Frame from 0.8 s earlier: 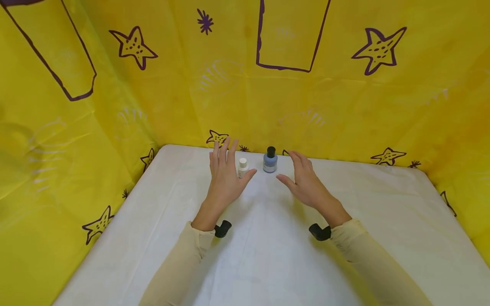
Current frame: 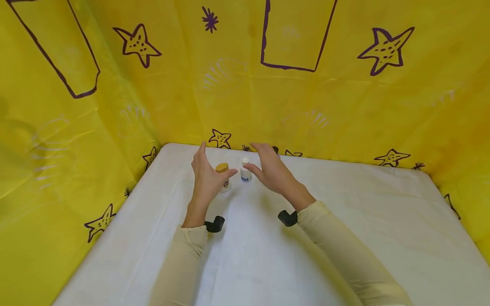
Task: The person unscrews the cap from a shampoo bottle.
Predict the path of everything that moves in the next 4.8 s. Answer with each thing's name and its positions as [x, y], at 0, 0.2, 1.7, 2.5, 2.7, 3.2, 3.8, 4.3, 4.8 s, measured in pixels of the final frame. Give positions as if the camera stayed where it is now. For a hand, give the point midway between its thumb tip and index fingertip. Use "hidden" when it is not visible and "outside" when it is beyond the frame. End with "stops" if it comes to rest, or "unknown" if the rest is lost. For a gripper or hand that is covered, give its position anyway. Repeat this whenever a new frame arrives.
white shampoo bottle: [225, 183] [225, 183] [221, 177] [244, 179] [252, 178] [271, 177] [279, 181] stops
yellow bottle cap: [222, 167] [222, 167] [222, 170] [250, 171] [259, 169] [280, 168] [287, 173] [288, 178] [292, 175]
left hand: [216, 155] [216, 158] [226, 181] [249, 185] [257, 184] [277, 184] [282, 189] [282, 194] [286, 188]
right hand: [244, 155] [235, 156] [218, 174] [247, 177] [255, 175] [276, 172] [283, 177] stops

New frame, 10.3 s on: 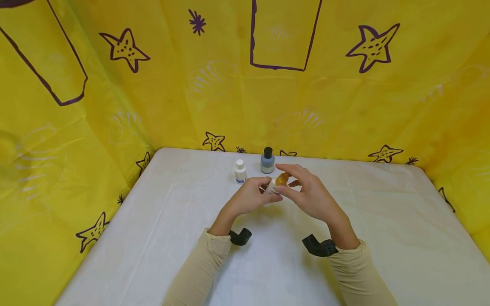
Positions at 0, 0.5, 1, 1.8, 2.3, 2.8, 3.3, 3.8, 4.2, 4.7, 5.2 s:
white shampoo bottle: [273, 187] [275, 188] [274, 188] [277, 174] [290, 156] [303, 153] [304, 155] [303, 156] stops
yellow bottle cap: [282, 179] [285, 182] [281, 181] [297, 166] [318, 158] [324, 162] [324, 167] [321, 172] stops
left hand: [276, 198] [280, 198] [277, 198] [282, 179] [293, 159] [304, 153] [304, 154] [303, 156] [302, 156] [300, 145] [287, 140]
right hand: [275, 180] [277, 182] [276, 181] [295, 164] [315, 157] [324, 164] [324, 169] [321, 174] [321, 174] [320, 165] [314, 155]

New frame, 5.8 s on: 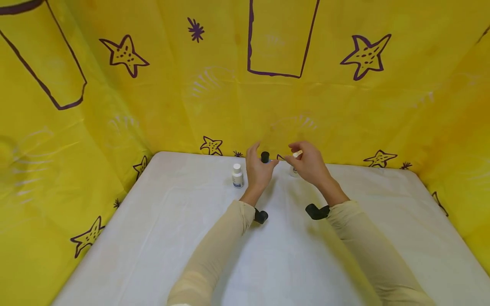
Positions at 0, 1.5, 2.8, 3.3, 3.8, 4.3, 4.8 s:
blue bottle with black cap: [265, 160] [265, 164] [284, 175] [290, 180] stops
left hand: [267, 151] [267, 163] [292, 175] [301, 185] [299, 183] [299, 184] [303, 187]
right hand: [285, 152] [266, 160] [287, 170] [293, 176] stops

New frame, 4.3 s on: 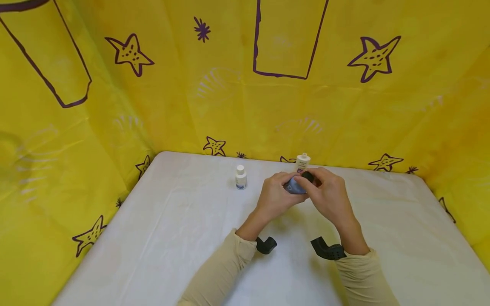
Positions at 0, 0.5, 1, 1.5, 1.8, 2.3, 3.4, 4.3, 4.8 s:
right hand: [297, 180] [298, 181] [298, 180] [300, 181] [299, 178] [301, 170] [299, 175] stops

